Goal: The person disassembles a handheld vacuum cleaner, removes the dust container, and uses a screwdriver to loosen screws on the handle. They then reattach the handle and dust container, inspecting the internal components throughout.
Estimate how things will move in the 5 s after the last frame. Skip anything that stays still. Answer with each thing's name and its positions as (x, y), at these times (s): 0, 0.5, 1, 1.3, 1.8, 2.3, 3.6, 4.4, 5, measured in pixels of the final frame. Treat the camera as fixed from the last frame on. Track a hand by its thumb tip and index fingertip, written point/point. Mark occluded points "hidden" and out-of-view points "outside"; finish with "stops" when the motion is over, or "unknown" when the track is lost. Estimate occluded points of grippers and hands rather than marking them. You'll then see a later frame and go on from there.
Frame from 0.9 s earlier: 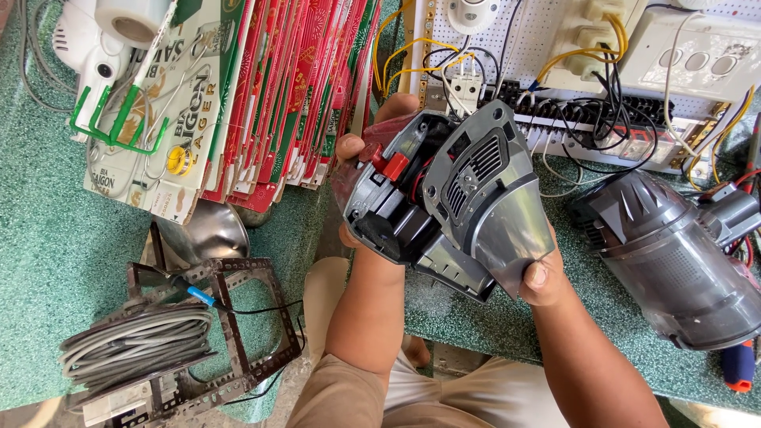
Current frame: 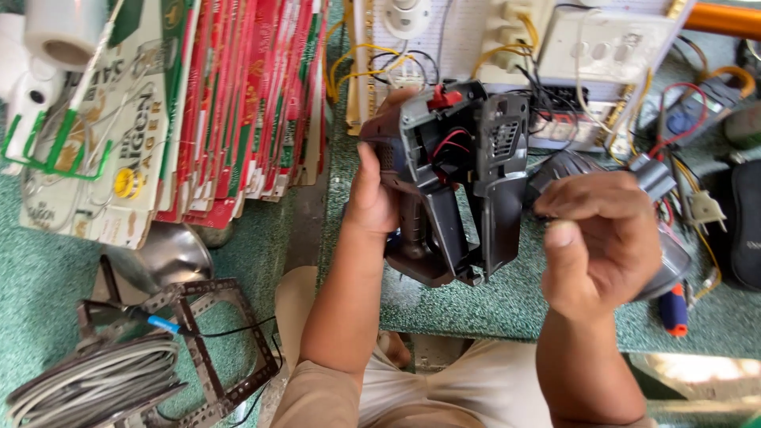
dark grey handheld vacuum cleaner body: (442, 181) (471, 202) (458, 201) (453, 202) (461, 202) (459, 206) (462, 198) (461, 206) (478, 208)
left hand: (364, 149)/(415, 93) (420, 162)/(474, 125) (402, 161)/(459, 120) (399, 165)/(455, 122) (411, 163)/(467, 124) (410, 169)/(468, 127) (407, 197)/(458, 144) (413, 205)/(470, 157) (438, 204)/(488, 157)
right hand: (557, 219)/(557, 214) (528, 198)/(497, 188) (493, 211)/(504, 224) (490, 209)/(487, 205) (485, 192)/(507, 203) (504, 206)/(488, 210) (520, 249)/(526, 217) (497, 250)/(500, 231) (521, 222)/(535, 231)

